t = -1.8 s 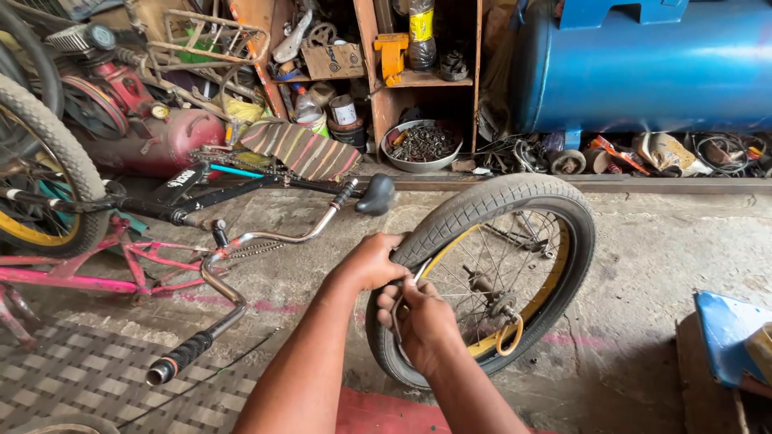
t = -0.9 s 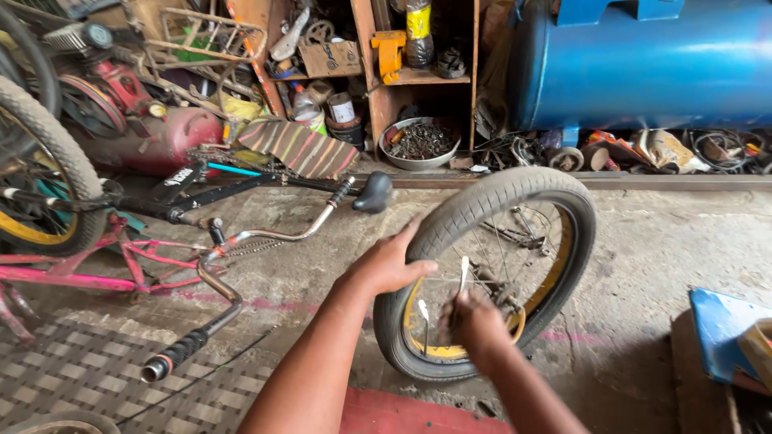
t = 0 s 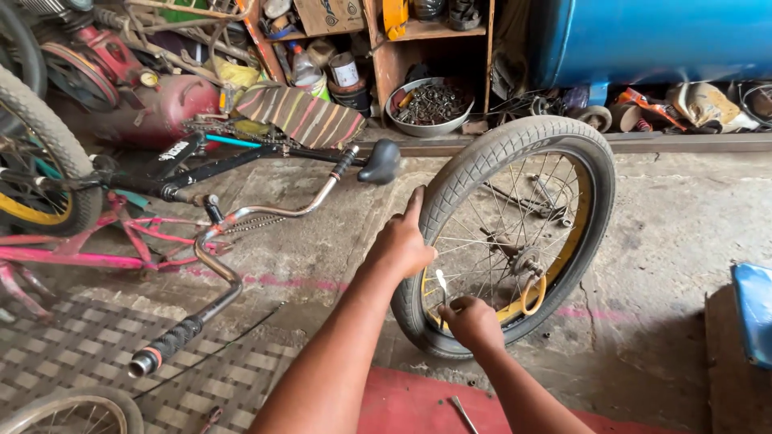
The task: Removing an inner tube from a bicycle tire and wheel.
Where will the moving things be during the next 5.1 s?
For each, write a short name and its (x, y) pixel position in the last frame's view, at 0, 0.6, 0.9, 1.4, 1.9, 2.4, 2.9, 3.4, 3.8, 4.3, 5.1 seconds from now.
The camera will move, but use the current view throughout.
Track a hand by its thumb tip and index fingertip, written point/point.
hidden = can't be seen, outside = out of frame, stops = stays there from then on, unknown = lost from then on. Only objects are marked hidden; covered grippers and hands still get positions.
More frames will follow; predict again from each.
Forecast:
bicycle wheel with yellow rim and gray tire: (503, 239) (499, 231) (509, 230) (496, 225) (504, 220) (498, 215) (507, 216) (502, 216) (501, 217) (498, 215) (490, 224)
black rubber inner tube: hidden hidden hidden hidden hidden hidden hidden hidden hidden (509, 252) (482, 265)
bent metal tire lever: (444, 299) (448, 293) (453, 301) (499, 349) (534, 379) stops
left hand: (425, 253)/(413, 184) (427, 241)/(416, 174) (429, 239)/(421, 173) (417, 238)/(406, 173) (424, 234)/(414, 167) (447, 223)/(423, 169) (464, 211)/(437, 160) (453, 211)/(428, 163) (463, 212)/(434, 162) (467, 232)/(433, 188) (442, 268)/(425, 212)
right hand: (441, 306)/(453, 304) (483, 299)/(479, 302) (450, 310)/(452, 304) (495, 355)/(496, 343) (476, 361)/(484, 332) (437, 342)/(454, 312) (435, 310)/(436, 306) (441, 287)/(434, 282) (455, 277)/(443, 278) (538, 254)/(533, 259) (456, 222)/(457, 221)

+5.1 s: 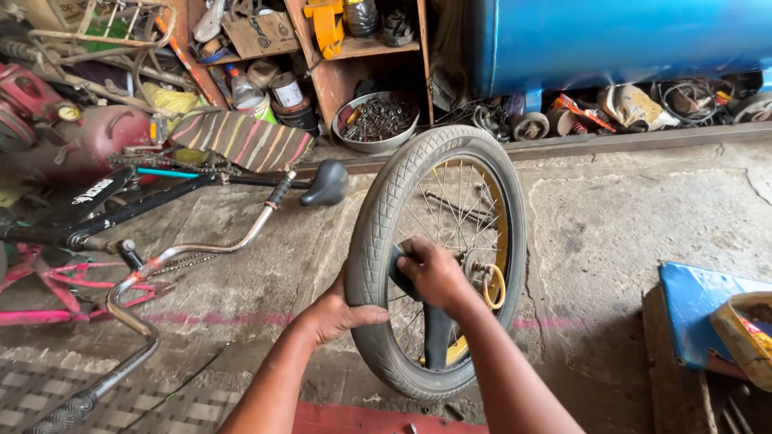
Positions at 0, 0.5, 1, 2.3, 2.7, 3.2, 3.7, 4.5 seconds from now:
bicycle wheel with yellow rim and gray tire: (437, 262) (437, 267) (448, 314) (428, 294) (428, 308) (425, 342) (437, 296) (416, 291)
black rubber inner tube: (432, 307) (429, 301) (431, 338) (468, 343) (480, 359) (480, 360) (469, 349) (490, 343)
left hand: (385, 317)/(369, 251) (383, 274)/(335, 231) (397, 313)/(353, 245) (354, 249)/(323, 222) (364, 275)/(332, 242) (349, 344)/(313, 300) (370, 305)/(332, 247) (356, 252)/(327, 202)
right hand: (401, 262)/(403, 259) (437, 270)/(437, 266) (438, 379)/(437, 376) (485, 332)/(497, 341) (548, 318)/(561, 316) (520, 238)/(511, 240) (416, 243)/(420, 235) (488, 305)/(474, 288)

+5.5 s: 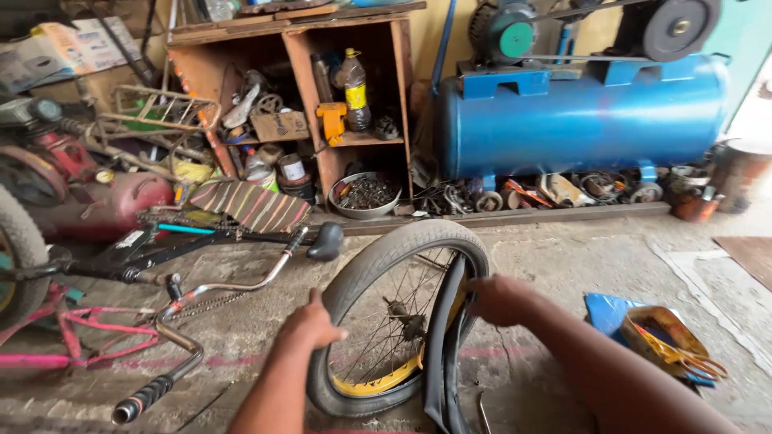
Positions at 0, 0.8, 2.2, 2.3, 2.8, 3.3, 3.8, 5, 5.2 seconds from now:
bicycle wheel with yellow rim and gray tire: (398, 317) (404, 312) (380, 311) (384, 313) (385, 314) (407, 310) (414, 308) (440, 301) (415, 314)
black rubber inner tube: (443, 344) (454, 320) (472, 265) (508, 237) (665, 199) (637, 263) (637, 263) hidden hidden
left hand: (342, 336)/(309, 287) (371, 293)/(352, 257) (355, 273)/(328, 239) (362, 273)/(333, 239) (370, 271)/(338, 249) (373, 240)/(378, 250) (384, 254)/(388, 257) (431, 296)/(424, 301) (398, 267)/(393, 280)
right hand: (466, 317)/(465, 294) (460, 254)/(459, 257) (494, 186)/(485, 186) (554, 141)/(543, 140) (623, 173)/(611, 170) (404, 269)/(410, 266) (408, 269)/(411, 267) (454, 229)/(440, 242) (452, 218)/(432, 230)

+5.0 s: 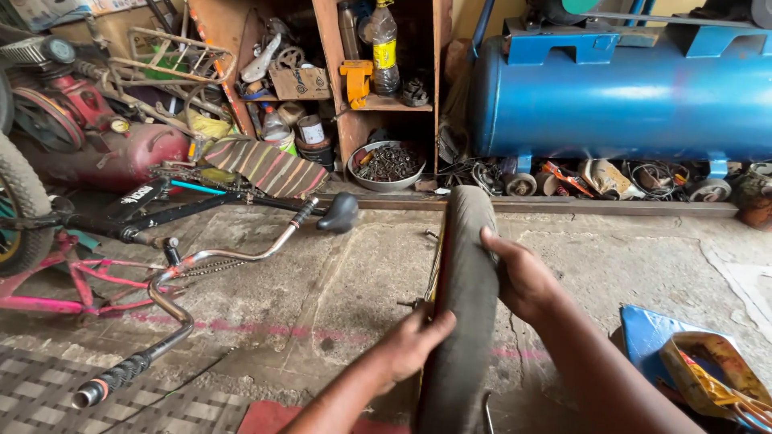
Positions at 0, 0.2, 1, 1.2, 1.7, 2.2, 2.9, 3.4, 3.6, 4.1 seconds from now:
bicycle wheel with yellow rim and gray tire: (460, 313) (429, 325) (420, 290) (417, 286) (413, 283) (429, 282) (421, 280) (415, 285) (414, 289) (433, 269)
left hand: (451, 311)/(441, 308) (414, 270)/(407, 280) (381, 264)/(362, 233) (376, 260)/(358, 231) (380, 251)/(365, 219) (367, 266)/(364, 233) (364, 269)/(367, 226) (357, 268)/(361, 230) (364, 266)/(367, 230) (369, 269)/(368, 226)
right hand: (488, 231)/(468, 242) (486, 217)/(460, 227) (457, 223)/(435, 214) (385, 273)/(367, 275) (377, 262)/(368, 256) (411, 242)/(388, 239) (414, 226)/(407, 228) (368, 271)/(355, 266) (322, 361)/(321, 356) (408, 230)/(396, 228)

